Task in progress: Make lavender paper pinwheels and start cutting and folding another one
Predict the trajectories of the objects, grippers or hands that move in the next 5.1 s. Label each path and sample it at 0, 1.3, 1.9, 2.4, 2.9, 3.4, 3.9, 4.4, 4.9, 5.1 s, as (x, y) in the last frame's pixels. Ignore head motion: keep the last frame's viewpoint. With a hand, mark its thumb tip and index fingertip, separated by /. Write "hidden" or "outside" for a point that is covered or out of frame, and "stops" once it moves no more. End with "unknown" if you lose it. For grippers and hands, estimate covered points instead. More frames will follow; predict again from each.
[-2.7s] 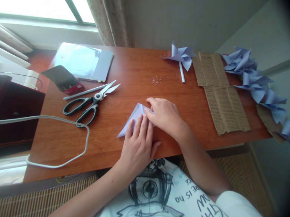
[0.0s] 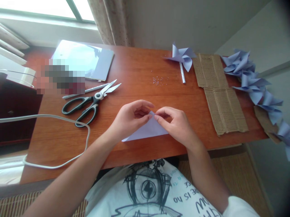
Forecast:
folded lavender paper sheet: (149, 128) (150, 130) (151, 131) (151, 131) (153, 132) (155, 132) (155, 123) (149, 109) stops
left hand: (155, 117)/(154, 109) (158, 118)/(153, 119) (156, 118)/(154, 119) (157, 119)/(155, 120) (155, 120)/(154, 122) (154, 122)/(152, 126) (150, 113)/(150, 108) (160, 126)/(156, 111) stops
right hand: (155, 117)/(154, 118) (157, 118)/(156, 120) (156, 118)/(156, 120) (156, 116)/(155, 119) (155, 117)/(155, 120) (156, 115)/(156, 117) (155, 108)/(155, 110) (153, 97)/(151, 99) stops

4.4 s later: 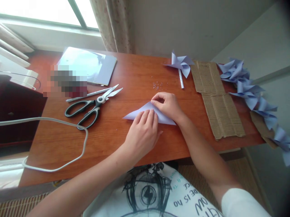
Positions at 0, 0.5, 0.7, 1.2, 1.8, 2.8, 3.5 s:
left hand: (160, 130)/(156, 115) (159, 129)/(156, 115) (159, 129)/(156, 115) (158, 129)/(156, 115) (167, 144)/(156, 117) (170, 148)/(159, 118) (170, 149)/(159, 118)
right hand: (153, 101)/(152, 104) (153, 101)/(152, 104) (153, 102)/(152, 104) (153, 102)/(152, 104) (152, 102)/(152, 103) (164, 119)/(160, 109) (164, 118)/(157, 112)

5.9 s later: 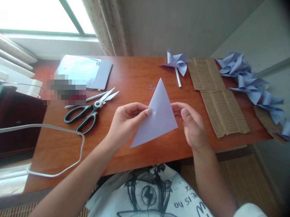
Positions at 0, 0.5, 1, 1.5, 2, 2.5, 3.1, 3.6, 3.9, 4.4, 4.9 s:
folded lavender paper sheet: (158, 118) (154, 128) (155, 136) (174, 122) (166, 128) (162, 129) (156, 119) (151, 125) (149, 126) (150, 125) (154, 126)
left hand: (153, 112)/(151, 115) (153, 117)/(150, 119) (155, 123)/(153, 127) (154, 123)/(151, 129) (156, 121)/(155, 126) (157, 126)/(154, 128) (153, 119)/(152, 119) (154, 122)/(154, 118) (152, 121)/(151, 116) stops
right hand: (181, 109)/(173, 107) (161, 115)/(161, 117) (155, 116)/(158, 118) (181, 101)/(184, 103) (169, 107)/(172, 110) (163, 107)/(166, 111) (159, 119)/(155, 109) (155, 121)/(151, 112) (154, 121)/(151, 113) (154, 121)/(149, 115) (157, 119)/(154, 115)

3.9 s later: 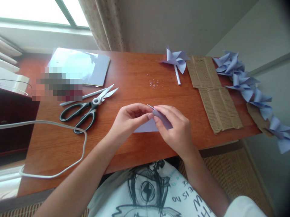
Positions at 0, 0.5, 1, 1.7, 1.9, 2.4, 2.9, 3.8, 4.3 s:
folded lavender paper sheet: (152, 122) (153, 122) (156, 122) (157, 121) (158, 120) (158, 119) (158, 120) (157, 119) (158, 116)
left hand: (155, 118)/(154, 113) (156, 118)/(153, 113) (156, 117)/(154, 112) (157, 118)/(150, 114) (157, 117)/(150, 113) (153, 112)/(148, 113) (153, 112)/(148, 113) (152, 112)/(148, 112) (147, 108)/(142, 107)
right hand: (157, 117)/(153, 109) (156, 118)/(151, 111) (159, 116)/(157, 111) (160, 114)/(160, 112) (160, 112)/(161, 112) (163, 111)/(163, 111) (163, 111)/(163, 112) (163, 112)/(163, 112) (169, 109)/(169, 108)

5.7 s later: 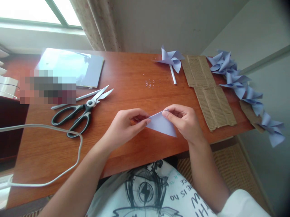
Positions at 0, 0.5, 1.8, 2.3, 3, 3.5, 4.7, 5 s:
folded lavender paper sheet: (160, 124) (158, 127) (150, 116) (149, 116) (146, 126) (150, 104) (136, 118) (81, 110)
black and white scissors: (87, 107) (87, 107) (87, 107) (87, 107) (87, 107) (87, 107) (87, 107) (91, 103)
left hand: (151, 121)/(150, 122) (153, 124)/(150, 127) (145, 115)/(141, 118) (145, 114)/(141, 119) (148, 115)/(146, 120) (129, 99)/(130, 100) (139, 122)/(137, 123) (85, 115)/(87, 116)
right hand: (161, 113)/(162, 117) (157, 112)/(157, 117) (161, 117)/(164, 124) (163, 115)/(166, 122) (154, 122)/(154, 122) (156, 107)/(158, 107) (145, 122)/(147, 120) (146, 119)/(147, 119)

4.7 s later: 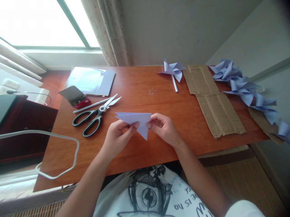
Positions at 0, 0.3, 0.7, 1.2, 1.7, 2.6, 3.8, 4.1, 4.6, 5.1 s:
folded lavender paper sheet: (139, 122) (96, 114) (112, 123) (136, 130) (131, 131) (130, 94) (138, 105) (139, 106) (140, 107) (141, 107)
black and white scissors: (99, 112) (104, 108) (117, 112) (145, 116) (148, 117) (166, 110) (160, 115) stops
left hand: (141, 125)/(140, 126) (99, 117)/(100, 119) (113, 123)/(114, 123) (137, 127)/(139, 125) (131, 130)/(134, 127) (131, 94)/(133, 91) (138, 105)/(141, 103) (141, 105)/(143, 104) (143, 106)/(144, 106) (143, 107)/(145, 104)
right hand: (146, 125)/(149, 124) (147, 122)/(148, 123) (148, 123)/(148, 123) (154, 124)/(152, 124) (151, 128)/(155, 119) (175, 123)/(164, 116) (163, 127)/(157, 116) (161, 127)/(157, 116) (159, 127)/(157, 115) (157, 128)/(160, 113)

